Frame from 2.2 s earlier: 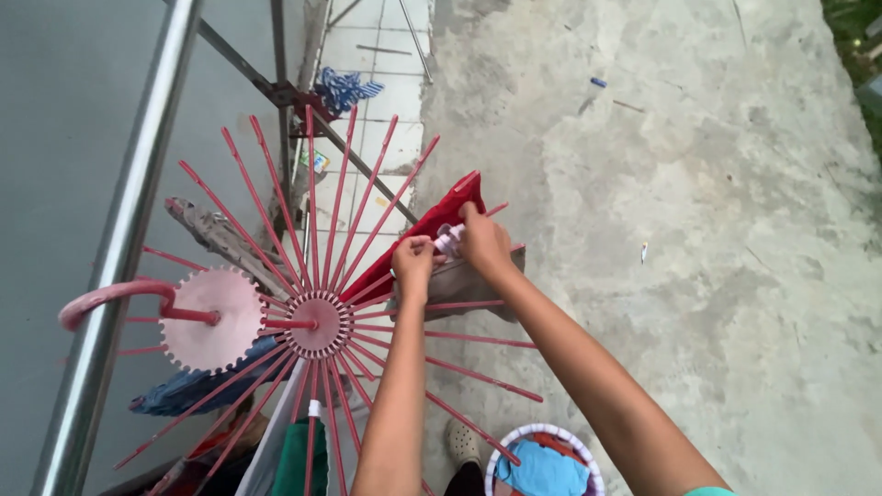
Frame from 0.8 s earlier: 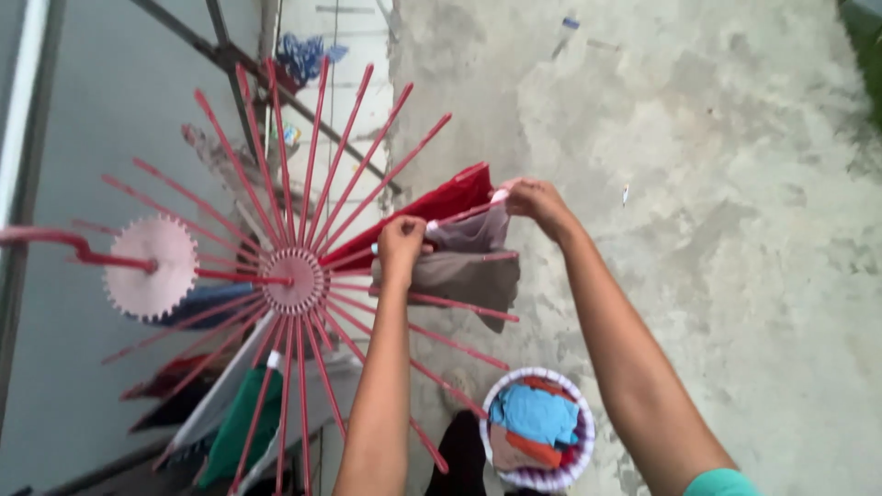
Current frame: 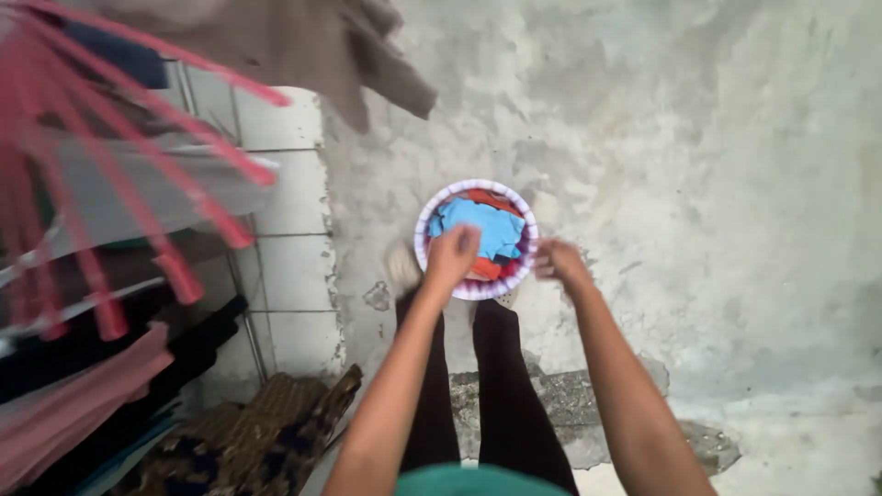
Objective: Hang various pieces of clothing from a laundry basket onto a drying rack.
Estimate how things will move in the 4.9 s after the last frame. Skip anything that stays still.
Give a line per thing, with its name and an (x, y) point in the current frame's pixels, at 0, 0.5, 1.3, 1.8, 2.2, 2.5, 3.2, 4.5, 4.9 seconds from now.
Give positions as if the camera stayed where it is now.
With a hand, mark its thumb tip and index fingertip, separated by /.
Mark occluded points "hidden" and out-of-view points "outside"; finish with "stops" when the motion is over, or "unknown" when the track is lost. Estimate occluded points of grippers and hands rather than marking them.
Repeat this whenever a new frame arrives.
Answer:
light blue shirt: (482, 226) (482, 226) (478, 255) (488, 327) (526, 285) (683, 262) (492, 349) (527, 331) (542, 296)
left hand: (478, 234)/(473, 234) (474, 248)/(476, 246) (523, 267)/(516, 264) (530, 358)/(518, 344) (383, 281)/(383, 269) (402, 293)/(396, 279) (545, 389)/(556, 364) (368, 369)/(358, 362) (366, 366)/(360, 358)
right hand: (544, 242)/(532, 244) (509, 257)/(506, 256) (491, 292)/(509, 273) (519, 359)/(556, 296) (691, 266)/(660, 251) outside (579, 376)/(591, 336) (656, 349)/(613, 324) (673, 325)/(635, 313)

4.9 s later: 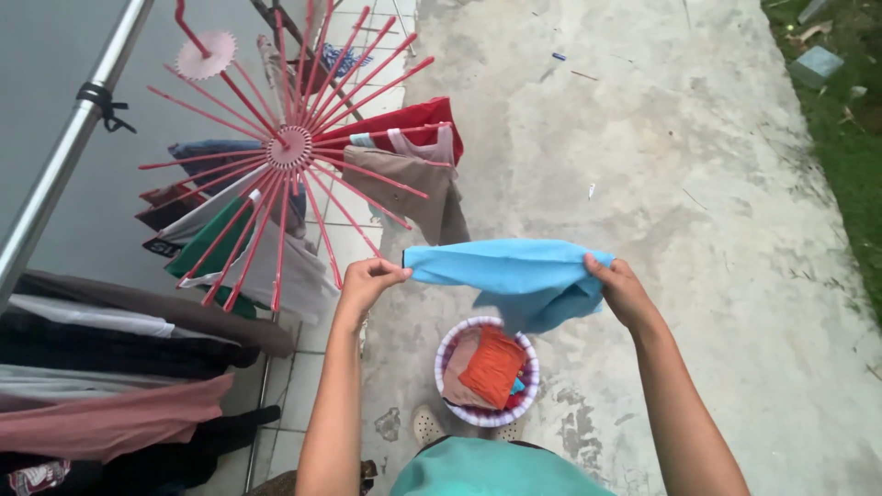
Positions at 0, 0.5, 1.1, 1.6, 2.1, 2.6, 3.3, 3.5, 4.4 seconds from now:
light blue shirt: (521, 277) (542, 282) (514, 311) (522, 320) (482, 317) (452, 306) (460, 323) (408, 280) (382, 234)
left hand: (407, 274)/(403, 274) (425, 281)/(424, 278) (417, 275)/(426, 276) (421, 263)/(425, 262) (416, 245)/(415, 245) (397, 238)/(402, 233) (397, 256)/(397, 252) (340, 203)/(341, 200) (326, 176)/(323, 179)
right hand: (590, 256)/(574, 268) (618, 233)/(570, 237) (571, 290)/(561, 300) (578, 302)/(574, 314) (540, 334)/(534, 355) (496, 315)/(489, 332) (504, 327)/(498, 346) (428, 282)/(426, 289) (387, 233)/(384, 241)

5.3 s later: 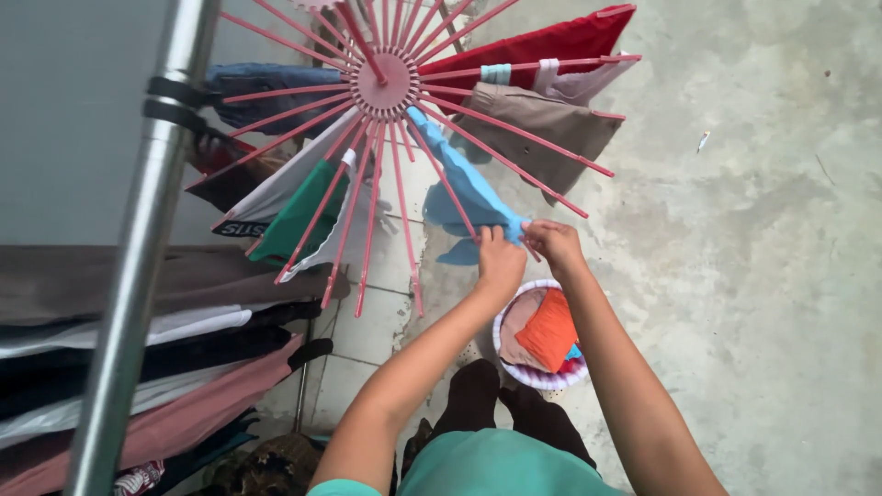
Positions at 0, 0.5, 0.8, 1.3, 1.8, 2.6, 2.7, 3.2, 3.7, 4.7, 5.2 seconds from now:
pink round spoked drying hanger: (384, 83) (409, 54) stops
light blue shirt: (466, 196) (445, 189) stops
orange shirt: (549, 331) (549, 331) (549, 331) (549, 331) (574, 278) (795, 309) (867, 304) (751, 304) (755, 311) (827, 301) (787, 235)
left hand: (512, 258)/(507, 258) (540, 322)/(538, 323) (526, 353)/(520, 353) (526, 291)/(520, 285) (577, 311)/(579, 300) (630, 323)/(614, 293) (648, 309)/(618, 271) (628, 244)/(619, 245) (600, 246)/(597, 263) (664, 169)/(669, 176) (639, 131)/(633, 123)
right hand: (524, 226)/(526, 229) (595, 258)/(583, 255) (594, 333)/(584, 331) (560, 321)/(554, 322) (584, 311)/(585, 302) (829, 297)/(803, 280) outside outside outside/(871, 271) outside outside

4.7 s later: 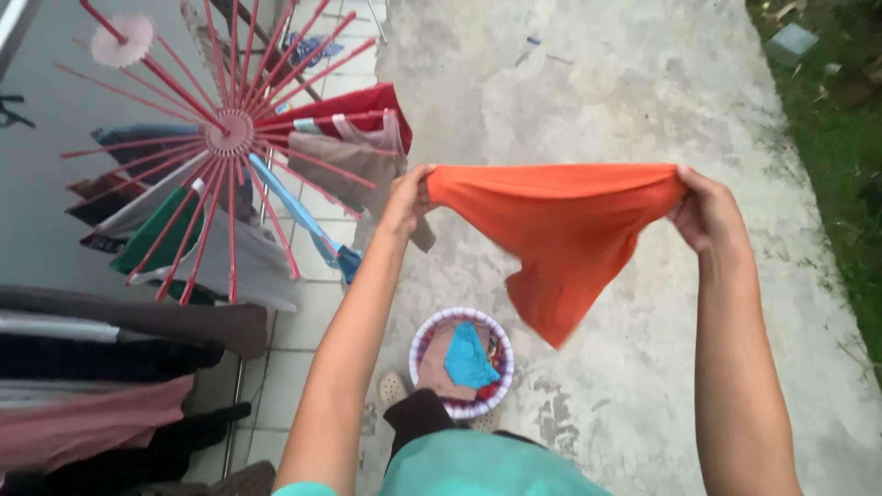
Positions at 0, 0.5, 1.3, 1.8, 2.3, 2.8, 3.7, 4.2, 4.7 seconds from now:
pink round spoked drying hanger: (230, 132) (230, 132) (244, 128) (232, 138) (237, 118) (222, 116) (241, 127) (228, 122) (224, 134)
orange shirt: (562, 227) (555, 208) (513, 242) (520, 257) (511, 234) (496, 231) (387, 163) (347, 149) (329, 144)
left hand: (428, 166)/(439, 172) (440, 155)/(438, 151) (396, 209)/(395, 209) (397, 218)/(405, 220) (391, 173)/(391, 170) (383, 164)/(380, 162) (324, 124)/(322, 125) (279, 112)/(282, 122) (341, 143)/(335, 133)
right hand: (684, 165)/(666, 167) (643, 164)/(635, 163) (580, 198)/(569, 198) (610, 212)/(598, 212) (597, 216)/(583, 209) (576, 203)/(562, 201) (419, 127)/(416, 131) (382, 103)/(380, 102) (363, 128)/(362, 126)

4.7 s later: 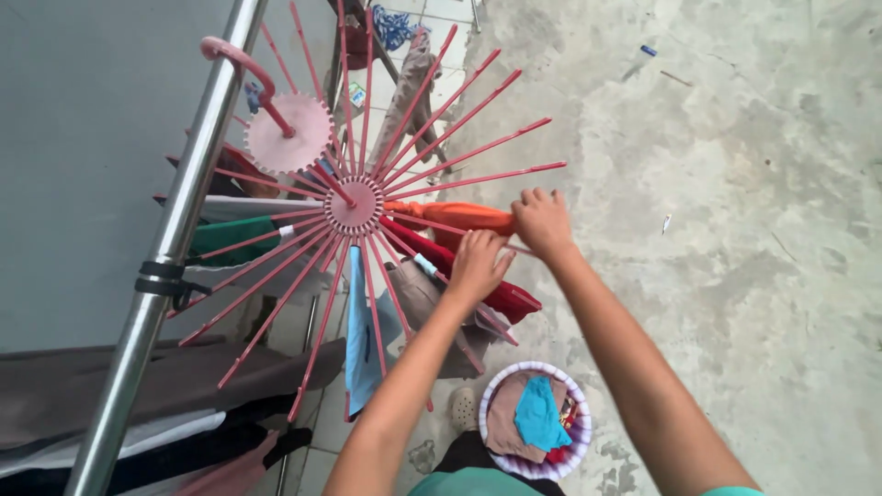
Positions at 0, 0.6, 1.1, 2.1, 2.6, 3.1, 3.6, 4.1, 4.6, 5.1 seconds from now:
pink round spoked drying hanger: (353, 205) (357, 196) (355, 166) (355, 166) (355, 166) (355, 166) (355, 166) (355, 166) (355, 166) (360, 154)
orange shirt: (466, 220) (490, 221) stops
turquoise printed underwear: (539, 415) (539, 415) (539, 415) (539, 415) (578, 375) (593, 331) (582, 276) (578, 247) (574, 218) (558, 193)
left hand: (512, 253)/(504, 237) (515, 263)/(520, 259) (604, 369)/(609, 361) (540, 362)/(535, 361) (623, 377)/(615, 376) (665, 370)/(635, 331) (609, 287)/(587, 252) (588, 214)/(587, 200) (567, 180)/(560, 190) (552, 149)/(541, 158)
right hand: (520, 217)/(519, 213) (586, 283)/(586, 266) (615, 383)/(614, 378) (560, 412)/(556, 413) (623, 406)/(609, 397) (670, 359)/(639, 374) (627, 304)/(590, 322) (635, 232)/(633, 237) (618, 173)/(609, 178) (585, 159)/(580, 168)

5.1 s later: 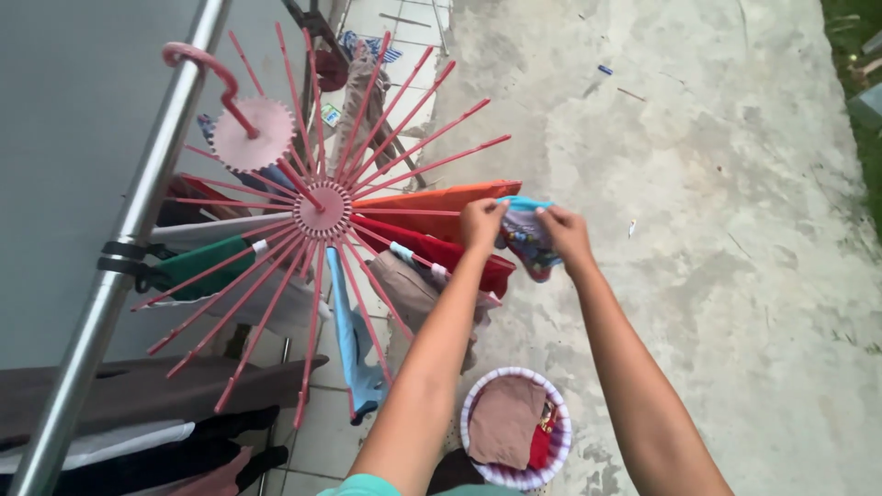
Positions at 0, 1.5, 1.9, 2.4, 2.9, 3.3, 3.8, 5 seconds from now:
pink round spoked drying hanger: (322, 209) (336, 193) (328, 201) (332, 174) hidden hidden hidden (360, 228)
turquoise printed underwear: (528, 231) (504, 196) (479, 213) (493, 231) (436, 304) stops
dusty pink garment: (506, 420) (506, 420) (506, 420) (506, 420) (506, 420) (506, 420) (506, 338) (656, 426)
left hand: (510, 200)/(501, 208) (475, 173)/(472, 175) (459, 192)/(442, 182) (454, 227)/(441, 198) (508, 373)/(504, 361) (473, 372)/(471, 368) (496, 359)/(501, 357) (567, 358)/(557, 351)
right hand: (542, 209)/(538, 217) (515, 187)/(523, 182) (479, 212)/(489, 205) (517, 241)/(521, 227) (556, 364)/(557, 366) (525, 379)/(527, 382) (522, 377)/(525, 361) (698, 390)/(694, 373)

